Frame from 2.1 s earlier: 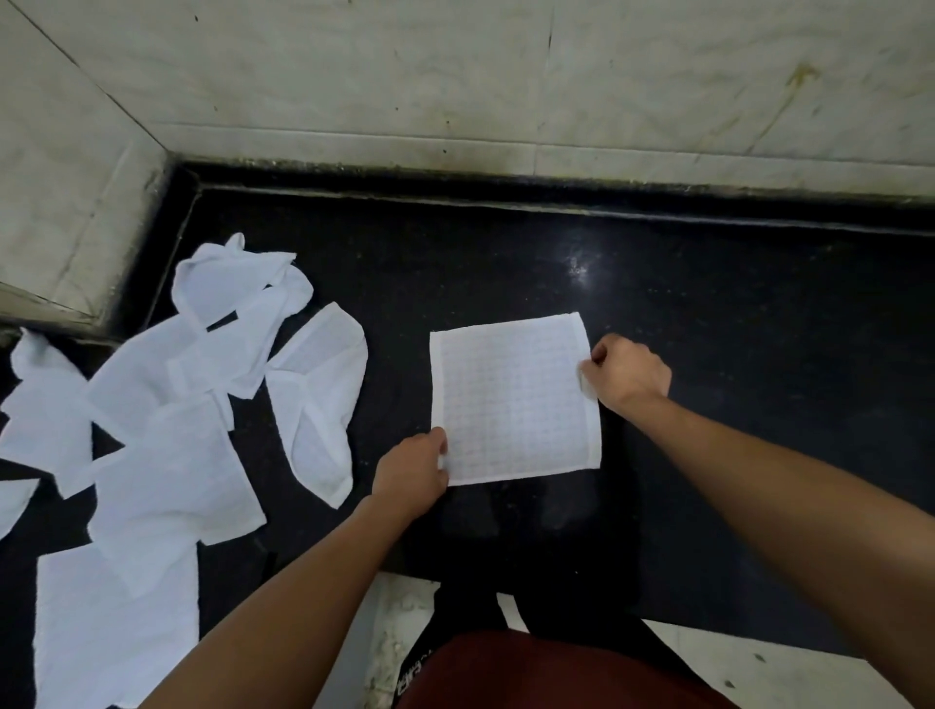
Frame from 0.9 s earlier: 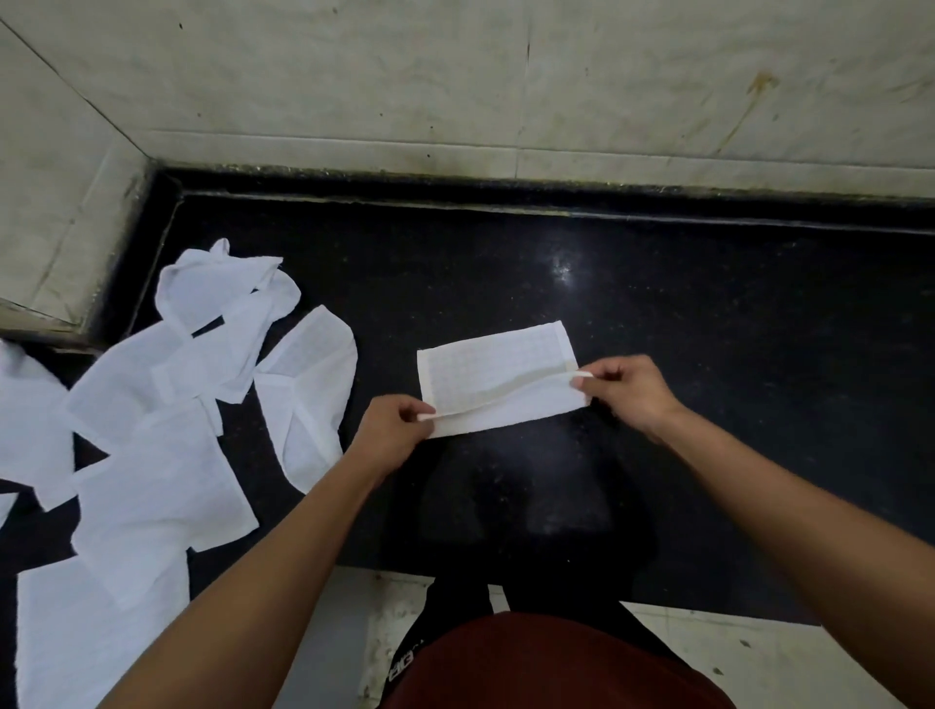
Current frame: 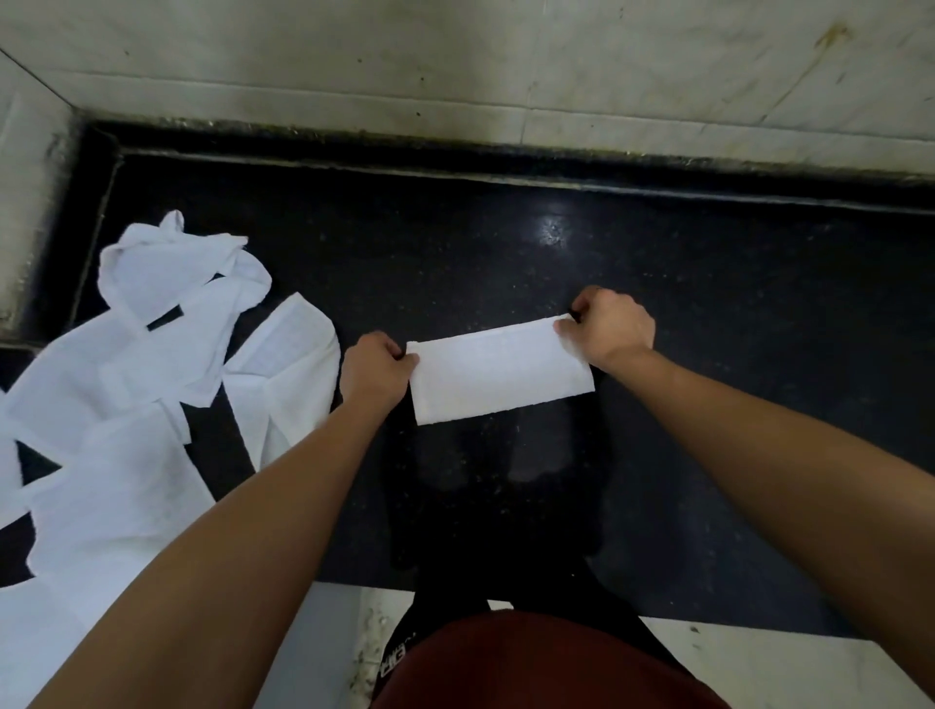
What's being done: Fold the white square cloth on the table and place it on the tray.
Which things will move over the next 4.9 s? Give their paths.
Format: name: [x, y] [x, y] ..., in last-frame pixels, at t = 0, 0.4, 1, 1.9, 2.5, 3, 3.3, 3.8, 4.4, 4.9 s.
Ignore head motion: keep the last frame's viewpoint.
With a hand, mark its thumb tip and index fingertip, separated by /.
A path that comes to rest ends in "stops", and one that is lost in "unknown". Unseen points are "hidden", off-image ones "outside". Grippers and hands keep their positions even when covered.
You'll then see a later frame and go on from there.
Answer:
white square cloth: [500, 370] [494, 368] [500, 374] [433, 386] [428, 387] [436, 381] [442, 377] [447, 378] [438, 389] [487, 437]
left hand: [412, 353]/[401, 357] [438, 409]/[436, 408] [430, 406]/[422, 354] [329, 416]/[319, 392] [392, 385]/[392, 394] [411, 359]/[409, 360] [406, 353]/[402, 362] [431, 401]/[428, 349] [420, 372]/[417, 334] [451, 413]/[455, 400]
right hand: [565, 317]/[576, 314] [552, 383]/[558, 384] [562, 357]/[576, 355] [418, 378]/[433, 362] [469, 349]/[465, 341] [474, 369]/[473, 354] [482, 355]/[480, 340] [494, 411]/[494, 371] [472, 374]/[477, 376] [529, 422]/[532, 420]

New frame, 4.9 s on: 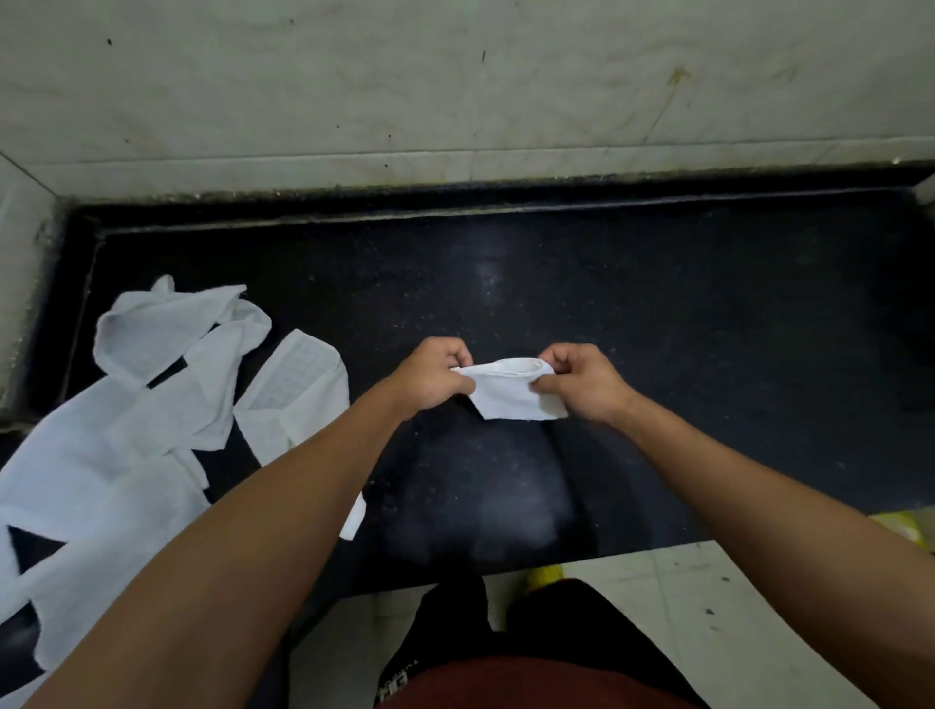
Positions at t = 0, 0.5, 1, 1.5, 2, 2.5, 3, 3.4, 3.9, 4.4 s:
white square cloth: [511, 389] [826, 501] outside outside outside outside outside outside outside hidden
left hand: [467, 393]/[469, 380] [714, 428]/[715, 408] outside outside outside outside outside outside outside [901, 667]/[862, 653]
right hand: [535, 387]/[539, 381] [801, 435]/[821, 473] outside outside outside outside outside outside outside [934, 491]/[896, 473]

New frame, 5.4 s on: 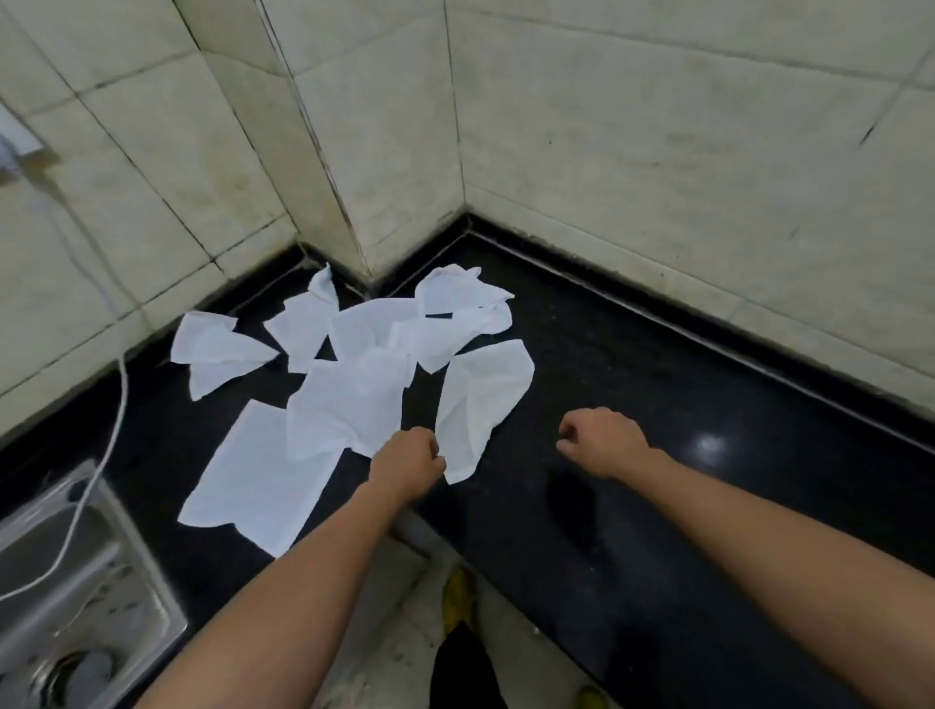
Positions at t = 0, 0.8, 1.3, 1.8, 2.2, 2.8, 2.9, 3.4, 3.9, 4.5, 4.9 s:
white square cloth: [479, 401] [476, 401] [537, 450] [542, 455] [535, 449] [533, 449] [533, 446] [538, 424] stops
left hand: [439, 455]/[434, 457] [442, 404]/[434, 406] [472, 429]/[473, 430] [494, 390]/[486, 398] [496, 445]/[465, 439] [462, 470]/[457, 458] [459, 459]/[462, 445] [473, 421]/[474, 424] [501, 371]/[493, 378] [517, 401]/[517, 403] [490, 421]/[493, 418]
right hand: [557, 440]/[561, 435] [515, 393]/[510, 395] [600, 481]/[592, 483] [590, 434]/[584, 419] [589, 472]/[597, 467] [585, 538]/[583, 527] [586, 532]/[578, 516] [595, 475]/[592, 467] [608, 420]/[614, 426] [571, 405]/[571, 409] [583, 445]/[578, 444]

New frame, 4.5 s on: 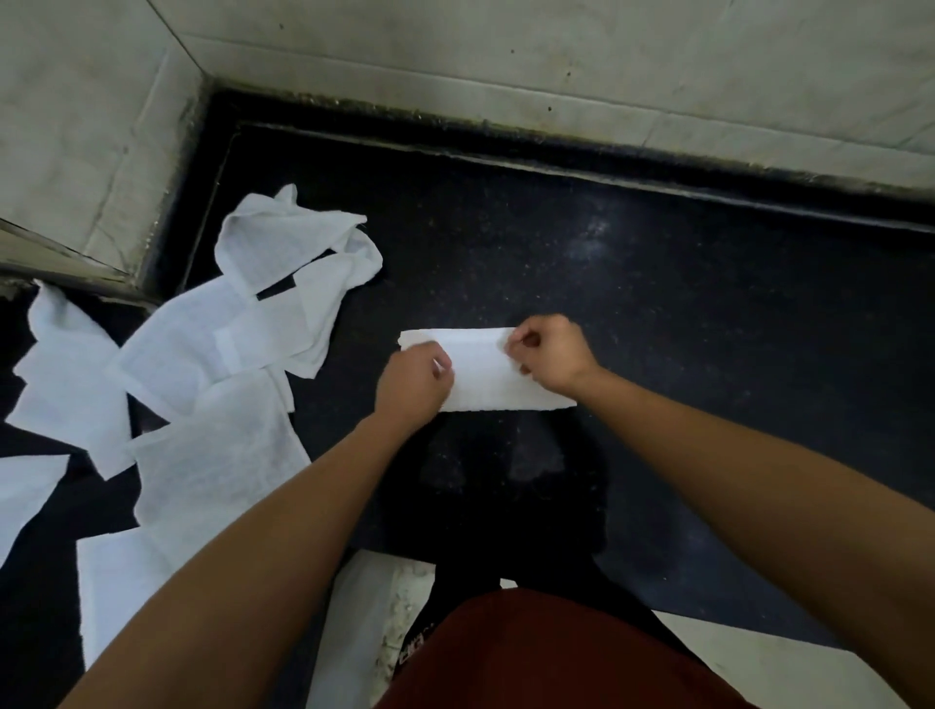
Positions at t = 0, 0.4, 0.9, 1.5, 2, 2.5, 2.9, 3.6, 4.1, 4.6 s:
white square cloth: [484, 368] [484, 374] [485, 375] [509, 384] [465, 396] [459, 393] [463, 390] [466, 391] [480, 402] [577, 414]
left hand: [445, 370]/[446, 372] [425, 409]/[425, 401] [421, 411]/[423, 399] [448, 423]/[455, 402] [377, 424]/[375, 409] [356, 434]/[356, 419] [426, 416]/[434, 385] [429, 362]/[430, 336] [442, 385]/[453, 344] [535, 400]/[520, 401]
right hand: [512, 346]/[513, 351] [545, 388]/[538, 387] [559, 396]/[562, 398] [566, 386]/[571, 383] [465, 386]/[469, 377] [418, 409]/[430, 393] [491, 358]/[485, 348] [502, 362]/[515, 340] [504, 391]/[502, 390] [622, 393]/[614, 399]

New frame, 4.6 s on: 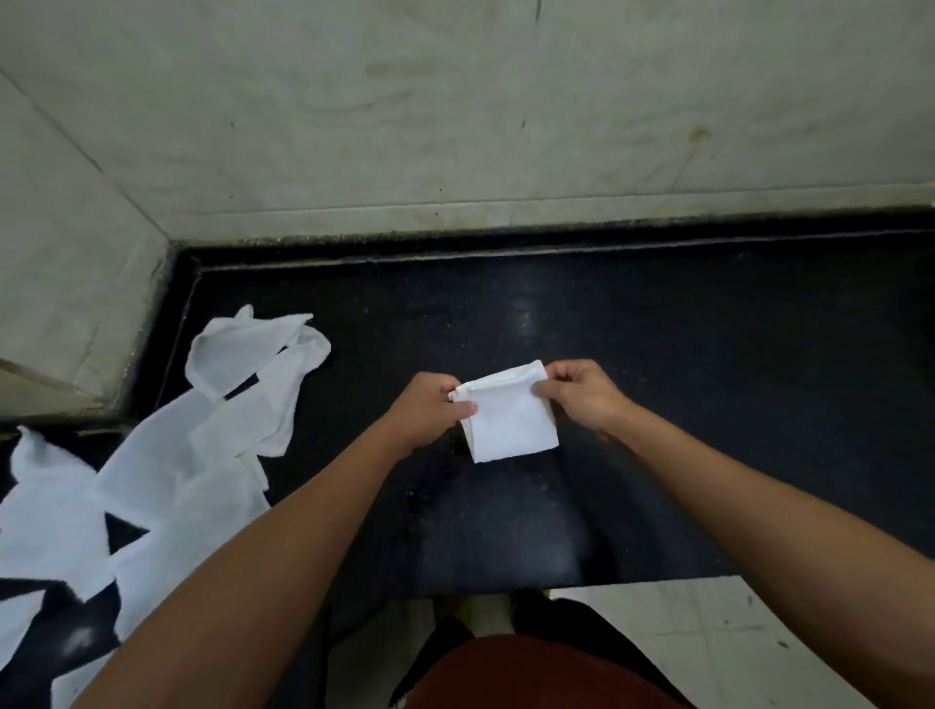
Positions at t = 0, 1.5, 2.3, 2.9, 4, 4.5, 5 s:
white square cloth: [507, 414] outside outside outside outside hidden hidden
left hand: [471, 410]/[461, 415] outside outside outside outside outside/[909, 663] [609, 661]/[586, 651]
right hand: [537, 389]/[533, 396] outside outside outside outside outside [666, 509]/[639, 493]

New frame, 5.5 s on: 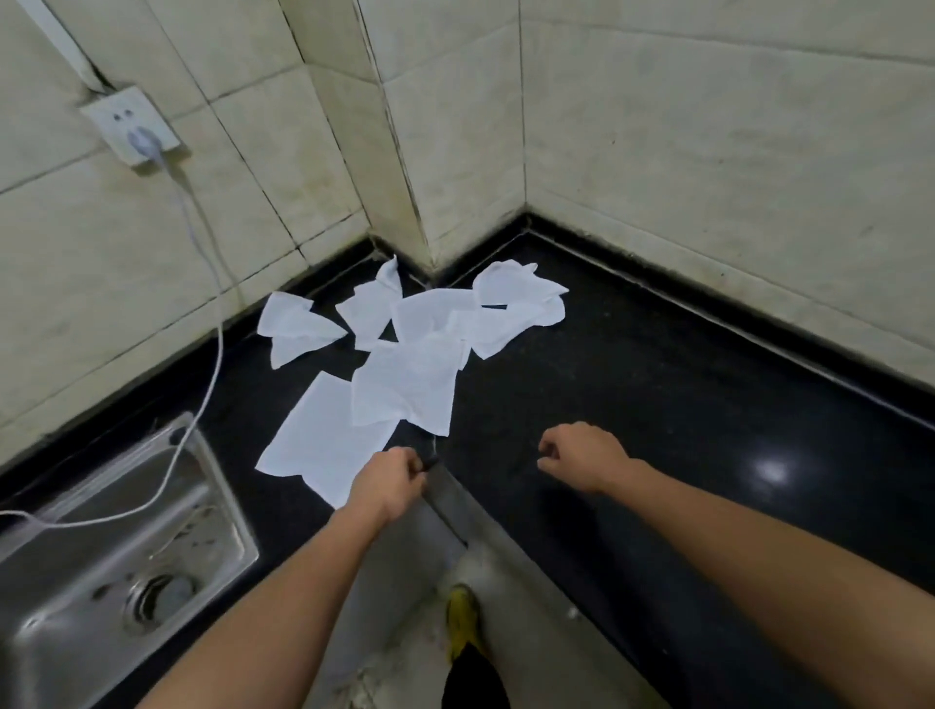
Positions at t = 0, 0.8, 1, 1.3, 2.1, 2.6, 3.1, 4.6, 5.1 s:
white square cloth: [408, 383] [398, 371] [403, 361] [468, 374] [614, 476] [604, 469] [623, 460] [632, 443] [635, 443]
left hand: [421, 475]/[421, 477] [364, 407]/[354, 416] [380, 386]/[373, 388] [443, 396]/[440, 390] [543, 442]/[532, 445] [555, 390]/[551, 388] [594, 407]/[593, 405] [589, 390]/[589, 388] [602, 388]/[606, 377]
right hand: [537, 461]/[540, 451] [427, 414]/[432, 403] [451, 393]/[455, 388] [544, 391]/[538, 389] [655, 480]/[675, 489] [663, 423]/[674, 430] [719, 454]/[728, 455] [702, 458]/[709, 478] [709, 447]/[722, 448]

